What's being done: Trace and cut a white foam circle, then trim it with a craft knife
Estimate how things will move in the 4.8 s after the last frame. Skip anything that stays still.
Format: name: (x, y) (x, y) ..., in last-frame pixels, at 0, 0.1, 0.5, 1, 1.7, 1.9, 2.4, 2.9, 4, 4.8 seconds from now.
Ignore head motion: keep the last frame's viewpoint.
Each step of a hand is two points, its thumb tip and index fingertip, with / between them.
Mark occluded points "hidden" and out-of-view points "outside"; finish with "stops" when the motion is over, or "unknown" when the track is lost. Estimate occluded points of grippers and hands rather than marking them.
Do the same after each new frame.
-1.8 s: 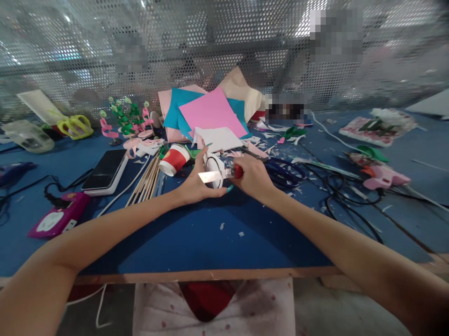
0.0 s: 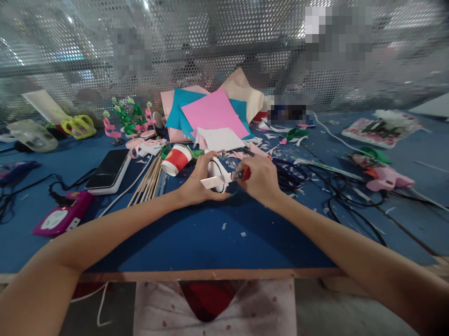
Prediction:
paper cup covered in white foam: hidden hidden (220, 176) (213, 169) (216, 174) (215, 173) (215, 176) (218, 178) hidden (215, 170)
red-handled craft knife: (234, 175) (236, 172) (250, 153) (237, 169) (234, 175) (233, 173) (234, 175) (233, 177) (235, 175) (238, 171)
right hand: (238, 176)/(241, 175) (239, 172)/(243, 175) (246, 160)/(258, 167) (239, 174)/(239, 173) (236, 179)/(237, 179) (235, 178)/(236, 178) (237, 179)/(237, 178) (233, 181)/(236, 181) (236, 180)/(240, 179) (239, 175)/(236, 172)

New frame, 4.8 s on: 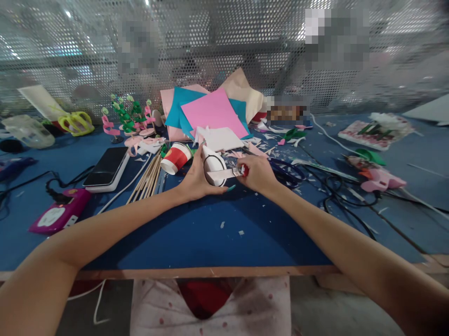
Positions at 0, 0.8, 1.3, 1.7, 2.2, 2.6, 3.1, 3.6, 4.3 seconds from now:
red-handled craft knife: (236, 171) (232, 175) (235, 173) (233, 174) (234, 174) (235, 164) (239, 160) (237, 171) (234, 176)
left hand: (230, 189)/(204, 138) (228, 192)/(206, 142) (228, 190)/(205, 138) (228, 197)/(211, 144) (227, 199)/(215, 144) (227, 197)/(214, 145) (225, 189)/(207, 140) (227, 192)/(209, 139) (223, 196)/(211, 145)
right hand: (238, 175)/(235, 171) (236, 179)/(233, 177) (236, 177)/(234, 176) (233, 178)/(234, 178) (234, 178)/(236, 179) (234, 170)/(238, 175) (236, 166)/(247, 171) (235, 174)/(233, 172) (235, 179)/(232, 177)

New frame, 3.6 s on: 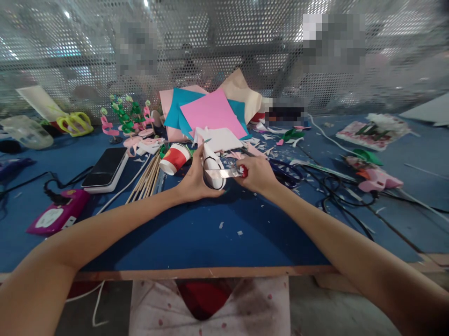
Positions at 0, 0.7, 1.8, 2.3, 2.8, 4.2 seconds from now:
paper cup covered in white foam: (213, 170) (216, 176) (217, 178) (218, 179) (215, 176) (216, 175)
left hand: (226, 192)/(208, 140) (222, 196)/(210, 146) (221, 199)/(214, 146) (223, 200)/(215, 145) (225, 197)/(214, 145) (227, 199)/(211, 145)
right hand: (234, 174)/(232, 173) (234, 179)/(231, 177) stops

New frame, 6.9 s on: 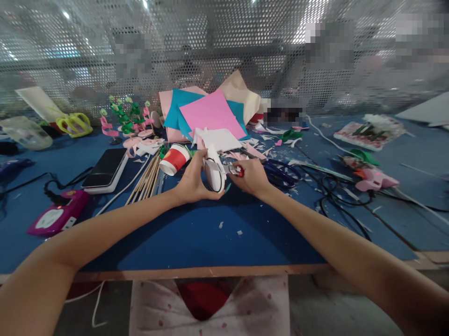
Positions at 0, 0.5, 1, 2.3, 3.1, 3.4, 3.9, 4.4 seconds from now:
paper cup covered in white foam: (215, 173) (219, 183) (215, 173) (210, 171) (213, 180) (211, 174) (210, 176) (215, 174)
red-handled craft knife: (232, 169) (233, 175) (228, 167) (228, 169) (225, 172) (225, 166) (227, 170) (239, 153)
left hand: (223, 192)/(213, 151) (218, 201)/(225, 157) (225, 193)/(213, 146) (219, 191)/(213, 149) (222, 199)/(226, 167) (219, 194)/(219, 155) (221, 198)/(225, 175) (226, 199)/(217, 151)
right hand: (228, 173)/(231, 176) (231, 179)/(231, 180) (225, 171)/(233, 172) (229, 172)/(233, 173) (227, 175)/(231, 178) (225, 171)/(230, 174) (228, 173)/(234, 177) (236, 160)/(245, 169)

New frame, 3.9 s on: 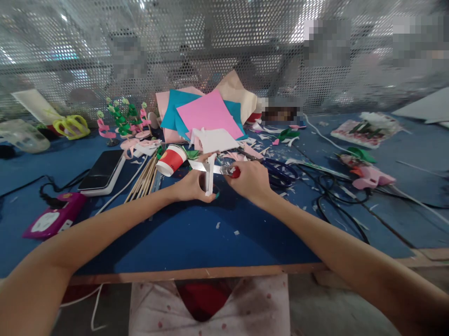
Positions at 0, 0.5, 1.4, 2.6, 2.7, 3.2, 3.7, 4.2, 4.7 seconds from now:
paper cup covered in white foam: (207, 176) (213, 174) (207, 166) (207, 170) (207, 170) (207, 170) (210, 172) (208, 172) (212, 175)
red-handled craft knife: (224, 170) (236, 153) (231, 169) (221, 175) stops
left hand: (218, 199)/(223, 175) (224, 200)/(214, 151) (224, 186)/(204, 149) (223, 190)/(209, 160) (222, 190)/(210, 159) (226, 190)/(211, 156) (226, 194)/(218, 160) (227, 193)/(214, 157) (228, 197)/(226, 168)
right hand: (226, 174)/(231, 177) (234, 160)/(242, 169) (230, 172)/(231, 173) (223, 176)/(221, 174) (221, 176)/(220, 173) (222, 175)/(223, 173) stops

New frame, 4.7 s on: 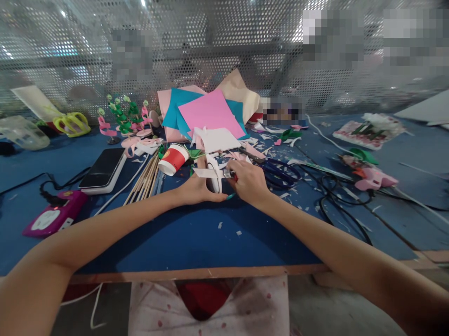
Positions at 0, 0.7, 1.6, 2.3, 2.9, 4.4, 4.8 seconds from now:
left hand: (230, 196)/(228, 167) (227, 194)/(213, 150) (223, 197)/(220, 157) (225, 195)/(219, 152) (223, 188)/(218, 159) (220, 191)/(217, 162) (221, 190)/(215, 161)
right hand: (226, 173)/(226, 174) (227, 174)/(225, 172) (227, 178)/(225, 176) (228, 172)/(227, 167) (229, 171)/(227, 168) (234, 176)/(228, 172) (237, 176)/(227, 168)

